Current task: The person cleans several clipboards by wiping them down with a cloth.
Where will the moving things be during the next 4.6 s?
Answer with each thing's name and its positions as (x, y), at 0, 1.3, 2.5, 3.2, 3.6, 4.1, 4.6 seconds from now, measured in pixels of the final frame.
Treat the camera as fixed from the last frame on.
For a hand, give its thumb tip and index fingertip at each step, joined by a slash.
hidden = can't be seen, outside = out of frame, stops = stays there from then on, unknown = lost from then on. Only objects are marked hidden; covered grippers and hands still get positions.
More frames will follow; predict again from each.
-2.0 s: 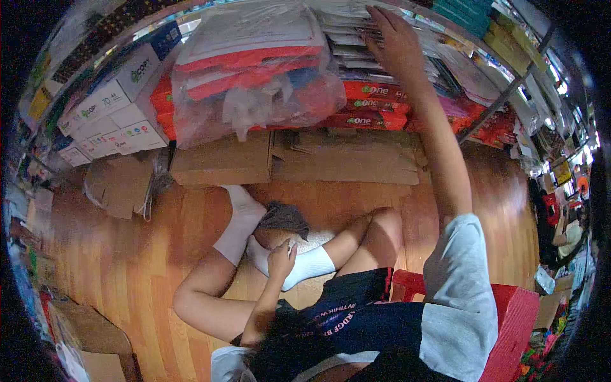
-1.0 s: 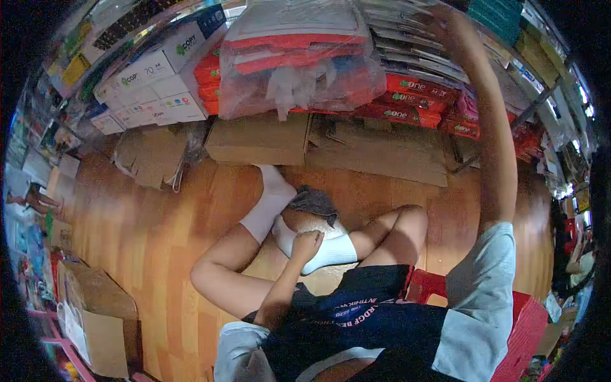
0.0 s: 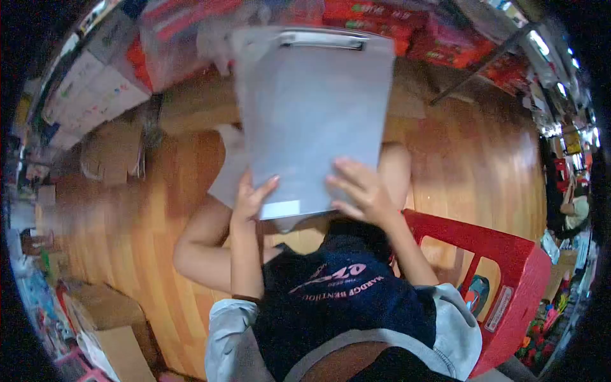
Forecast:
translucent plastic-wrapped clipboard: (313, 122) (312, 150) (310, 133) (314, 137) (316, 133) (316, 136) (318, 129)
dark gray cloth: hidden (339, 149) (332, 97) (327, 95) (284, 116) (344, 96) (315, 157)
left hand: (276, 179)/(269, 159) (296, 167)/(294, 165) (313, 174)/(288, 146) (293, 171)/(290, 144) (308, 178)/(287, 145) (290, 172)/(287, 146) (310, 180)/(284, 147)
right hand: (342, 196)/(334, 174) (343, 142)/(351, 145) (319, 103)/(322, 90) (319, 101)/(320, 87) (282, 128)/(278, 120) (332, 101)/(336, 85) (319, 175)/(308, 160)

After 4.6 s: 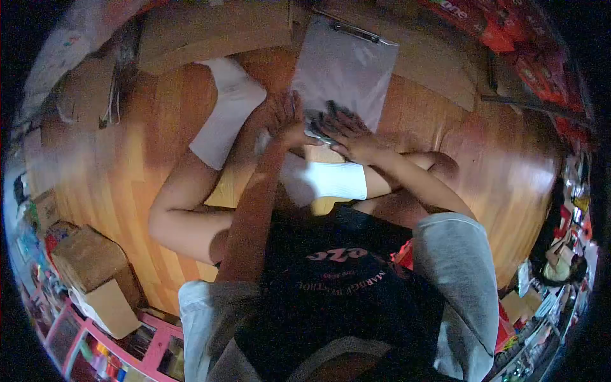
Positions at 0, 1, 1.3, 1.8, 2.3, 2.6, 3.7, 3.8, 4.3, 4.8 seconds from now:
dark gray cloth: (332, 122) (308, 68) (311, 100) (312, 103) hidden hidden (313, 102) (314, 102) hidden hidden
left hand: (319, 142)/(295, 94) (317, 152)/(310, 133) (316, 152)/(308, 135) (245, 152)/(238, 140) (258, 155)/(255, 143) (263, 154)/(259, 145) (263, 146)/(259, 140) (256, 145)/(257, 139) (248, 142)/(243, 138) (268, 138)/(263, 130)
right hand: (332, 146)/(322, 122) (295, 87)/(293, 62) (303, 123)/(298, 98) (301, 124)/(301, 98) unknown

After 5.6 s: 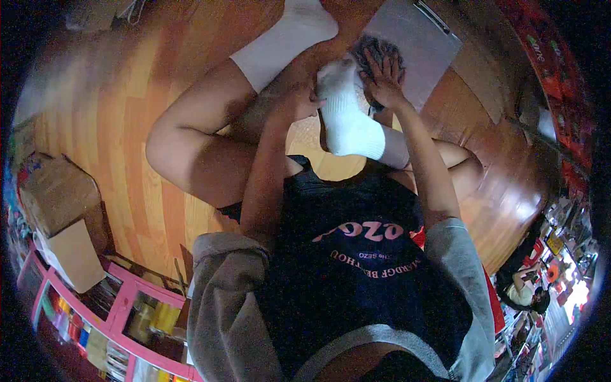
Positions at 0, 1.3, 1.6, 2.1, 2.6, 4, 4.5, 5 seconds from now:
translucent plastic-wrapped clipboard: (405, 53) (405, 53) (405, 53) (402, 49) (401, 51) (391, 55) stops
dark gray cloth: hidden (377, 63) (436, 76) (383, 53) (420, 100) (384, 57) (380, 25) (440, 74)
left hand: (328, 105)/(315, 107) (191, 79)/(164, 60) (370, 100)/(368, 62) (363, 106)/(362, 65) (375, 105)/(375, 62) (361, 90)/(365, 92) (370, 88)/(371, 86) (379, 89)/(373, 84)

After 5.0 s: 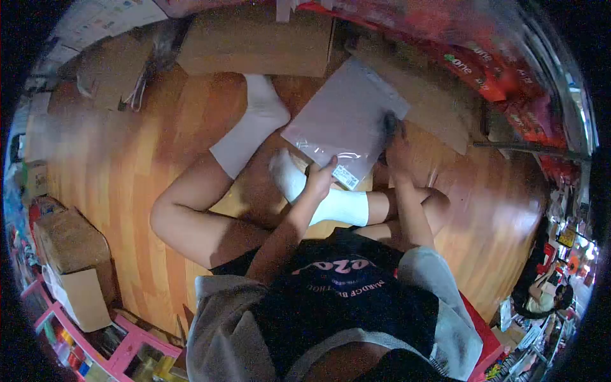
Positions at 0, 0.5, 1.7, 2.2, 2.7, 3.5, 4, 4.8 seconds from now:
translucent plastic-wrapped clipboard: (346, 120) (370, 142) (345, 116) (345, 116) (345, 116) (325, 120) (327, 114) (334, 126)
dark gray cloth: (390, 128) (429, 153) (339, 145) (335, 157) (351, 155) (318, 143) (305, 107) (315, 147)
left hand: (335, 158)/(332, 154) (329, 183)/(342, 163) (323, 164)/(328, 151) (323, 173)/(323, 163) (316, 179)/(316, 176) (318, 171)/(292, 151) (324, 167)/(294, 149) (174, 126)/(143, 121)
right hand: (390, 133)/(392, 122) (446, 147)/(446, 141) (346, 152)/(346, 134) (337, 165)/(335, 148) (344, 165)/(354, 149) (315, 150)/(316, 129) (301, 114)/(300, 95) (290, 237)/(271, 208)

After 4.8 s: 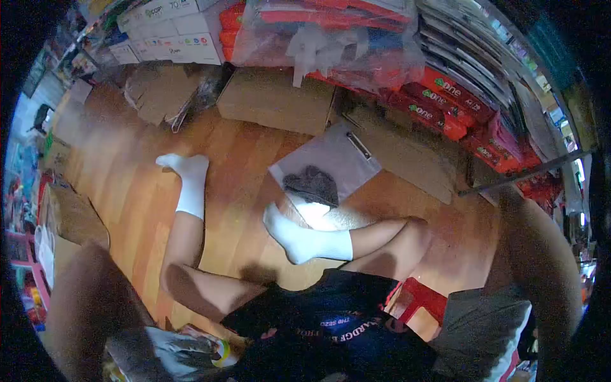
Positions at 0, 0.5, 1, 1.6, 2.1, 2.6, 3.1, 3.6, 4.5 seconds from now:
translucent plastic-wrapped clipboard: hidden (459, 12) (459, 12) (465, 18) (469, 39) (375, 100) (248, 217) (265, 205) (319, 176)
dark gray cloth: (311, 185) (311, 185) (311, 185) (311, 185) (311, 185) (314, 184) (318, 182) (356, 170) (328, 172)
left hand: (211, 143)/(187, 134) (201, 135)/(178, 128) (203, 138)/(179, 130) (152, 329)/(128, 202) (308, 191)/(293, 134) (305, 175)/(298, 155) (205, 251)/(203, 243) (217, 227)/(221, 221) (294, 195)/(273, 180)
right hand: (282, 254)/(270, 221) (268, 228)/(255, 207) (290, 250)/(270, 226) (494, 56)/(491, 32) (509, 110)/(505, 78) (383, 238)/(378, 215) (324, 196)/(326, 181) (356, 173)/(362, 168) (316, 191)/(321, 172)

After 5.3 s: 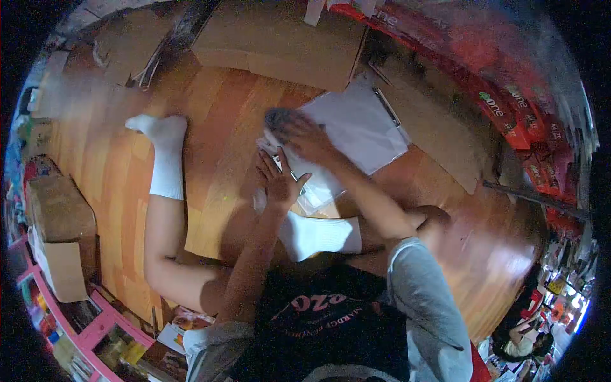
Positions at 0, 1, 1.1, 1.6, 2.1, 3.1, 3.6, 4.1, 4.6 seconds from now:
translucent plastic-wrapped clipboard: (334, 141) (333, 145) (332, 144) (333, 143) (336, 142) (338, 146) (343, 154) (364, 161) (366, 138)
dark gray cloth: (286, 125) (360, 151) (380, 136) (312, 184) (321, 172) (405, 169) (411, 179) (408, 167) (423, 158)
left hand: (309, 175)/(278, 148) (309, 178)/(281, 148) (308, 173)/(279, 147) (304, 169)/(279, 148) (296, 163)/(279, 145) (284, 160)/(261, 142) (281, 155)/(283, 148) (300, 191)/(295, 176) (307, 193)/(306, 178)
right hand: (288, 145)/(279, 131) (353, 177)/(348, 151) (366, 163)/(367, 138) (306, 207)/(297, 186) (314, 180)/(310, 157) (405, 153)/(414, 147) (412, 169)/(418, 156) (413, 154)/(420, 147) (429, 145)/(436, 144)

